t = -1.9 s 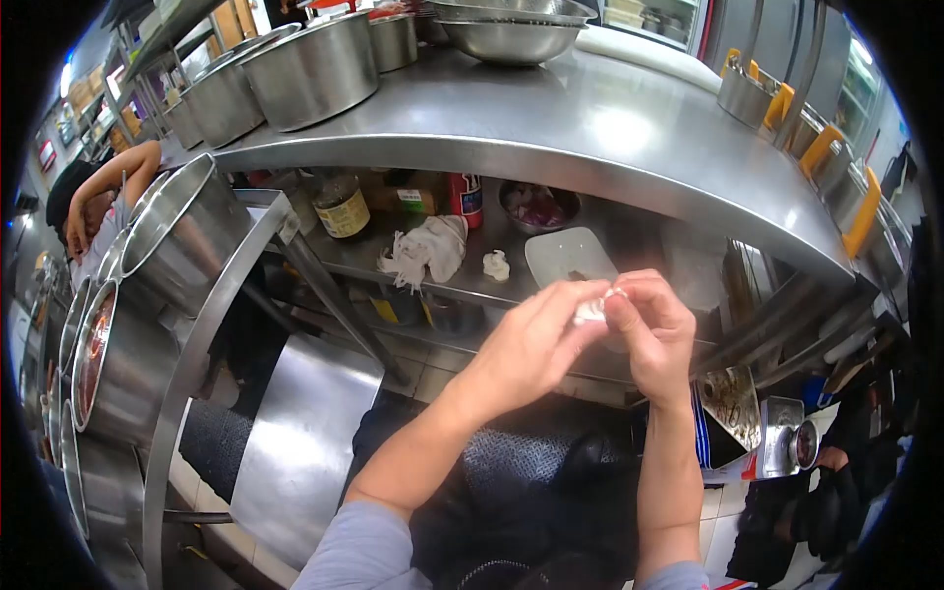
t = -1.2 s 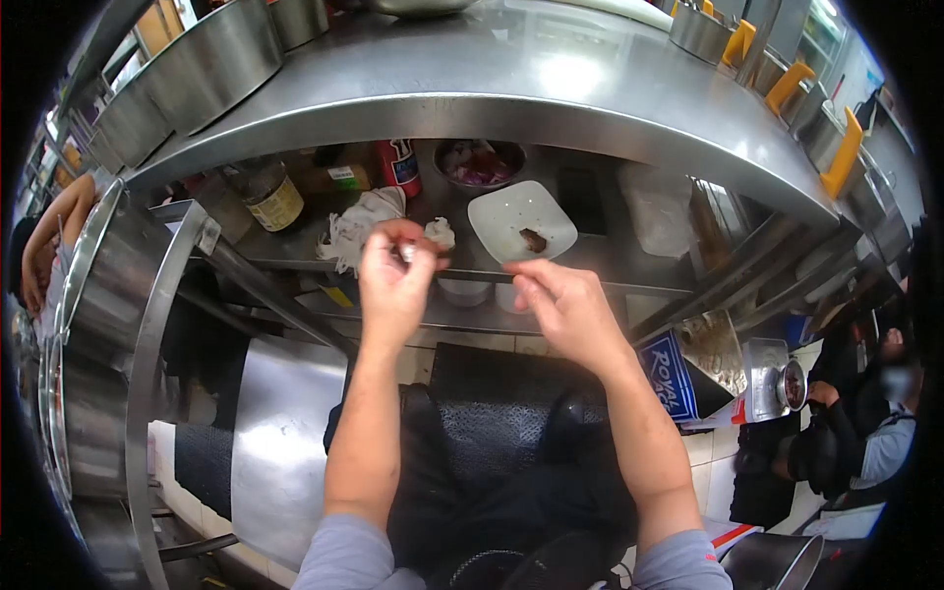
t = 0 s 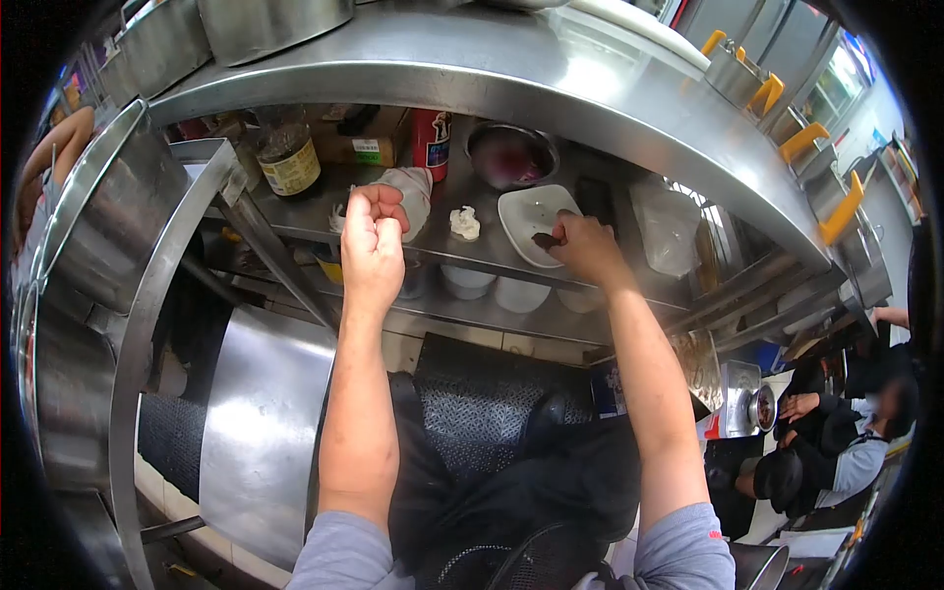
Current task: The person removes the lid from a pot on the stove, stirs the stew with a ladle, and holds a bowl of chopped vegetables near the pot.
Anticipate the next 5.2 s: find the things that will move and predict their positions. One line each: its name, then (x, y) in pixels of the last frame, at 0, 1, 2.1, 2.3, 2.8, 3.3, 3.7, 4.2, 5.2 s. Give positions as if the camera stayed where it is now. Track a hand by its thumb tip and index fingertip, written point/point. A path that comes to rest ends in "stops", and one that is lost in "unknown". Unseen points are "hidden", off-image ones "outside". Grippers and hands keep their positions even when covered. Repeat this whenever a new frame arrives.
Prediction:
piece of brown cooked meat: (544, 240) (542, 241) (550, 214) (556, 206) (549, 216) (559, 252) (589, 348) (554, 287) (519, 230)
crumpled white tissue: hidden hidden (384, 222) (394, 223) (494, 256) (491, 268) (505, 357) (493, 296) (482, 241)
left hand: (386, 223)/(394, 200) (401, 223)/(407, 195) (404, 218)/(379, 183) (415, 218)/(393, 184) (528, 256)/(513, 237) (538, 271)/(532, 242) (587, 360)/(560, 328) (620, 548)/(630, 549) (510, 234)/(501, 224)
right hand: (550, 248)/(559, 239) (588, 220)/(591, 214) (553, 218)/(548, 198) (567, 209)/(561, 190) (562, 227)/(562, 208) (572, 274)/(578, 238) (605, 369)/(630, 318) (691, 534)/(708, 521) (628, 241)/(629, 221)

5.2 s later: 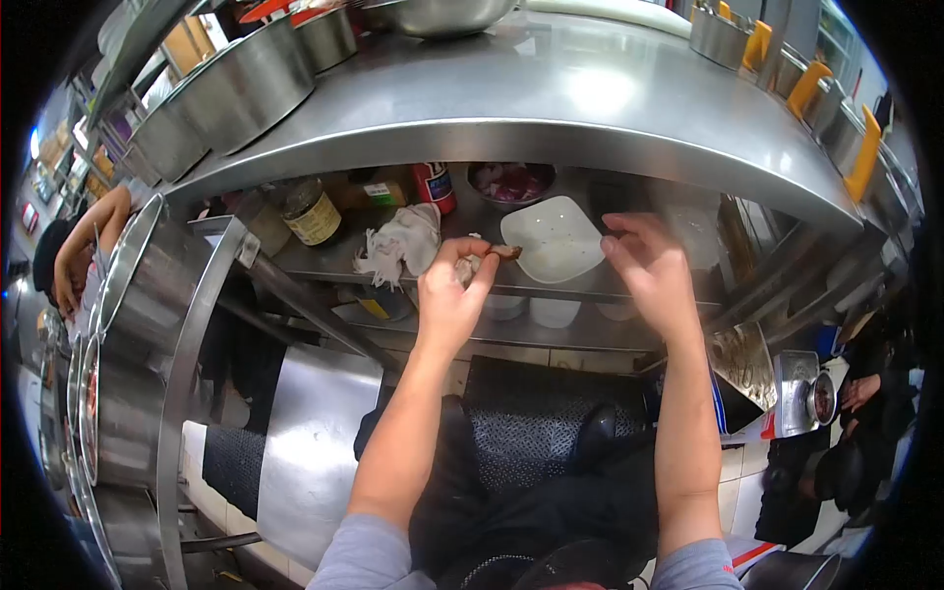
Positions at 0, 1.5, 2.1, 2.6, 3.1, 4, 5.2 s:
piece of brown cooked meat: (504, 252) (546, 255) stops
crumpled white tissue: (466, 268) (553, 291) (550, 284) (559, 297) (563, 301) (558, 302) (545, 298)
left hand: (492, 258)/(483, 249) (536, 289)/(537, 280) (525, 284)/(525, 278) (543, 294)/(538, 293) (553, 307)/(550, 298) (561, 306)/(559, 294) (538, 306)/(531, 298)
right hand: (609, 246)/(611, 223) (550, 300)/(550, 287) (568, 304)/(559, 286) (571, 299)/(569, 293) (570, 302)/(569, 291) (571, 296)/(566, 291) (551, 308)/(556, 300)

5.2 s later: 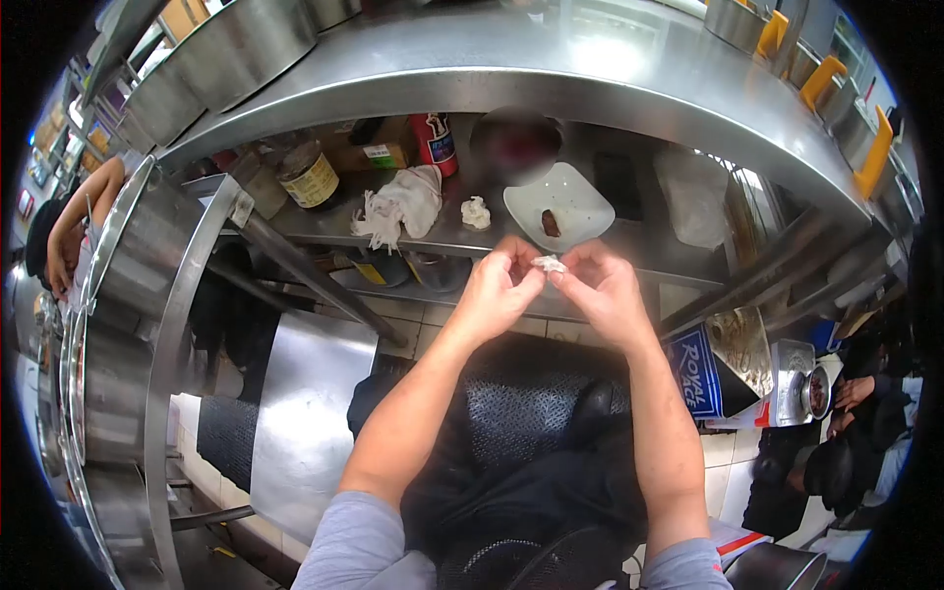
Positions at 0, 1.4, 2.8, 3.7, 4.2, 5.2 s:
piece of brown cooked meat: (550, 223) (550, 223) (548, 218) hidden hidden (586, 211)
crumpled white tissue: (549, 264) (459, 191) stops
left hand: (542, 271)/(535, 263) (449, 202)/(449, 182) (490, 240)/(483, 216) (460, 549)/(432, 523) (444, 482)/(425, 432) (427, 230)/(422, 221)
right hand: (556, 274)/(561, 266) (632, 243)/(624, 232) (568, 214)/(551, 211) outside/(578, 581) (609, 541)/(612, 518) (590, 220)/(592, 209)

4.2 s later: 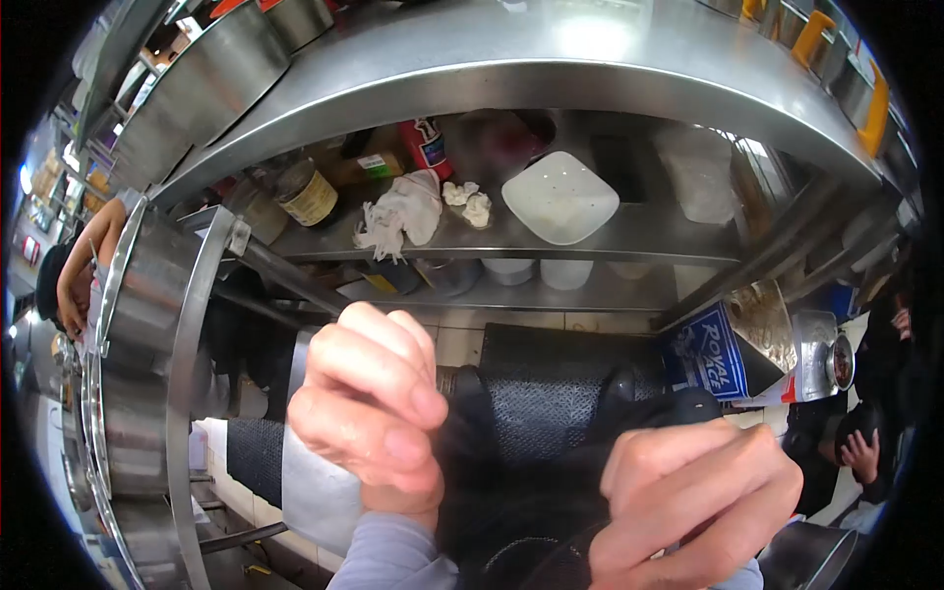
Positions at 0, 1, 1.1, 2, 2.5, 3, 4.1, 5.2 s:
piece of brown cooked meat: hidden (588, 199) (584, 197) (561, 217) stops
crumpled white tissue: (459, 193) (459, 193) (459, 193) (459, 193) (459, 193) (461, 184) (531, 234) (438, 217)
left hand: (433, 507)/(411, 459) (424, 238)/(419, 229) (427, 238)/(422, 229) (435, 247)/(431, 237) (426, 236)/(423, 223) (454, 196)/(458, 185) (510, 232)/(521, 224) (430, 219)/(425, 219)
right hand: (607, 564)/(608, 543) (591, 209)/(592, 197) (589, 210)/(591, 197) (590, 188)/(590, 175) (643, 172)/(643, 161) (662, 179)/(658, 163) (530, 242)/(540, 230) (572, 203)/(569, 195)

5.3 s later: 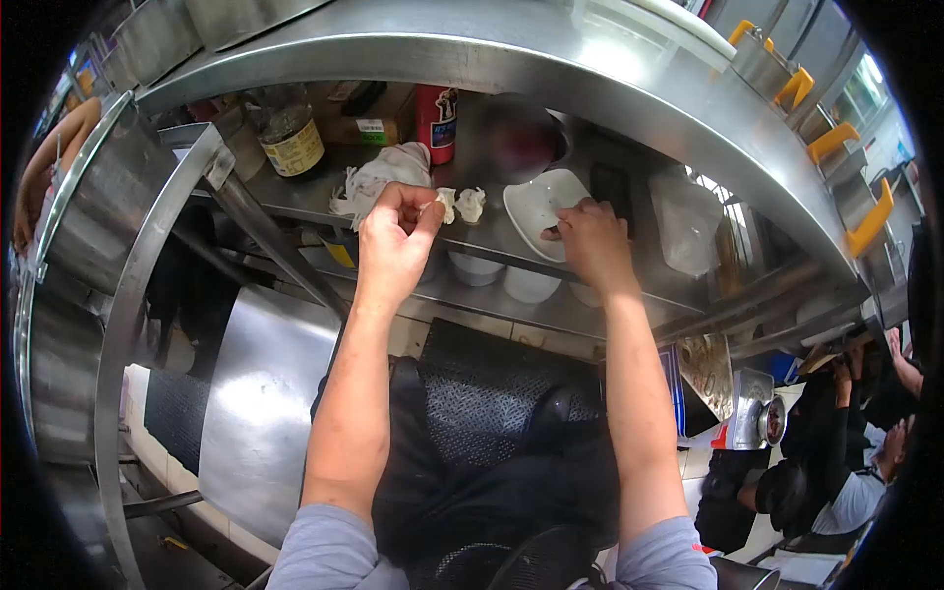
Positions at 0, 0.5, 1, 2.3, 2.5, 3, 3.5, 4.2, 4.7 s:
piece of brown cooked meat: (552, 233) (554, 228) (582, 497) hidden hidden hidden hidden hidden hidden
crumpled white tissue: (445, 204) (445, 204) (445, 204) (523, 248) (523, 251) (510, 249) (513, 255) (485, 216) (470, 195)
left hand: (437, 203)/(430, 201) (433, 202)/(426, 197) (428, 204)/(420, 198) (510, 253)/(510, 241) (511, 259)/(512, 246) (513, 253)/(509, 239) (518, 258)/(515, 243) (491, 217)/(491, 207) (477, 197)/(477, 189)
right hand: (564, 226)/(564, 217) (553, 232)/(561, 228) (602, 468)/(615, 461) (522, 269)/(527, 251) (530, 264)/(533, 252) (532, 265)/(531, 243) (541, 267)/(535, 257) (616, 242)/(608, 227) (653, 244)/(647, 232)

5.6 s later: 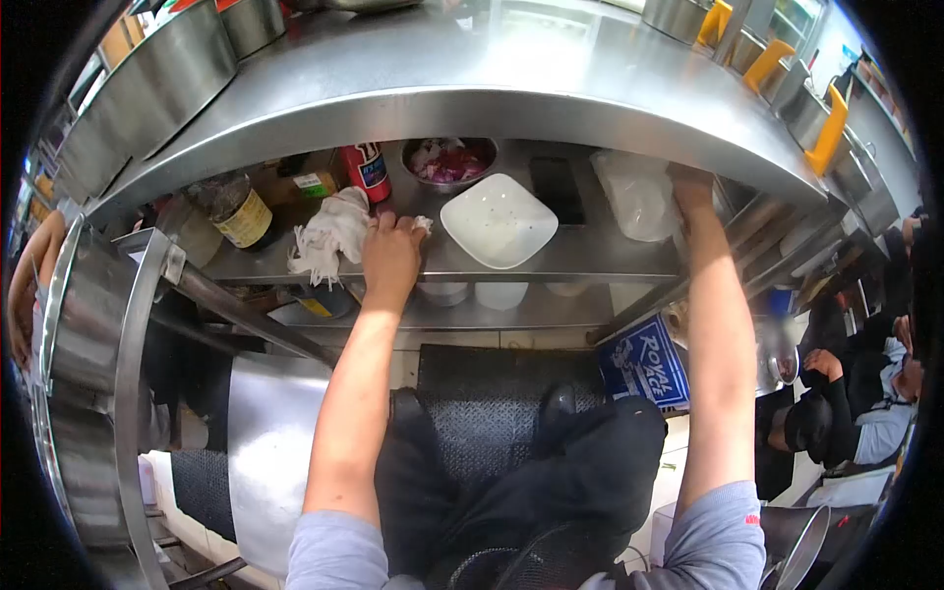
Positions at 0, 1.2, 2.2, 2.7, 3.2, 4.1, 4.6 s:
crumpled white tissue: (422, 224) hidden (394, 214) (394, 214) (394, 214) (394, 214) hidden
crumpled white tissue wad: (409, 229) (409, 229) (409, 229) (409, 229) (409, 229) (409, 229) (389, 232)
white paper napkin: hidden (415, 286) outside outside (422, 300) (292, 269) (298, 260)
left hand: (420, 230)/(409, 228) (390, 287)/(371, 234) outside (475, 583)/(509, 554) (421, 319)/(416, 292) (296, 262)/(290, 264) (292, 262)/(276, 258)
right hand: (668, 147)/(675, 138) (487, 309)/(506, 272) unknown

